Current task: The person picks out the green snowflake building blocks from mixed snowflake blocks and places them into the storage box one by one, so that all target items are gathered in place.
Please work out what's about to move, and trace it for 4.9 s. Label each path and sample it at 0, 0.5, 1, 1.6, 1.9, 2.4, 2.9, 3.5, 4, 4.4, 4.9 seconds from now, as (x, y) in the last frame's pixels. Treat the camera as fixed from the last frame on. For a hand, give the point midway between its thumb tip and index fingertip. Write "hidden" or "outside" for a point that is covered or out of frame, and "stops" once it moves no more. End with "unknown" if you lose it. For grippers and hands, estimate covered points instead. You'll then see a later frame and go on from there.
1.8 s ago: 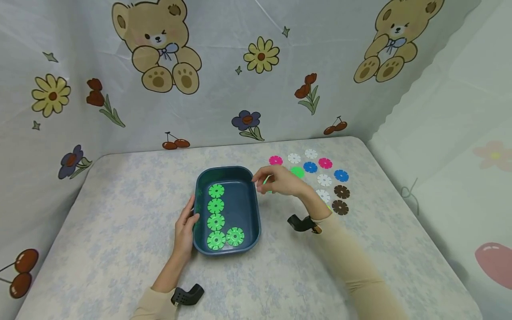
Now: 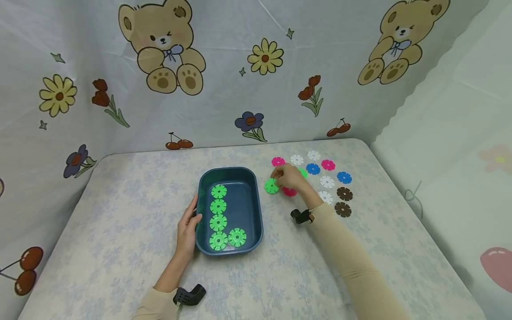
green snowflake block: (271, 186) (267, 176) (242, 191) (235, 209) (237, 214) (236, 219) stops
right hand: (277, 181) (272, 172) (247, 187) (239, 205) (240, 210) (241, 214) (241, 215) (240, 214) (256, 187) (296, 162) (304, 169)

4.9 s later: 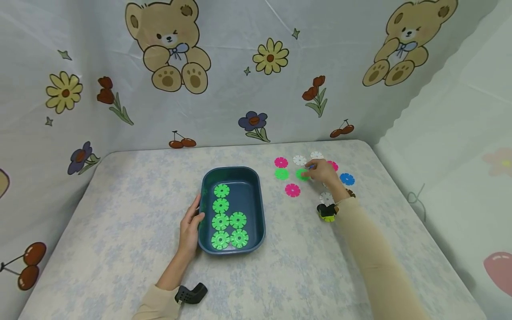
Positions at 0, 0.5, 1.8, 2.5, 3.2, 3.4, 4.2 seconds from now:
green snowflake block: (302, 174) (303, 174) (261, 175) (238, 195) (238, 201) stops
right hand: (307, 170) (307, 174) (269, 172) (242, 191) (243, 197) stops

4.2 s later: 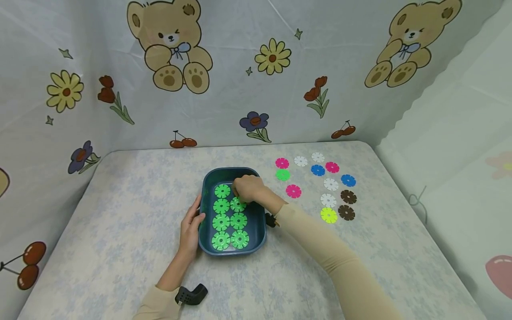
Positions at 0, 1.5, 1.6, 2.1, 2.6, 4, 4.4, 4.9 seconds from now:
green snowflake block: (283, 175) (283, 175) (283, 175) (282, 175) (279, 169) (237, 184) (237, 187) (237, 190)
right hand: (244, 199) (290, 171) (289, 173) (289, 175) (285, 166) (242, 180) stops

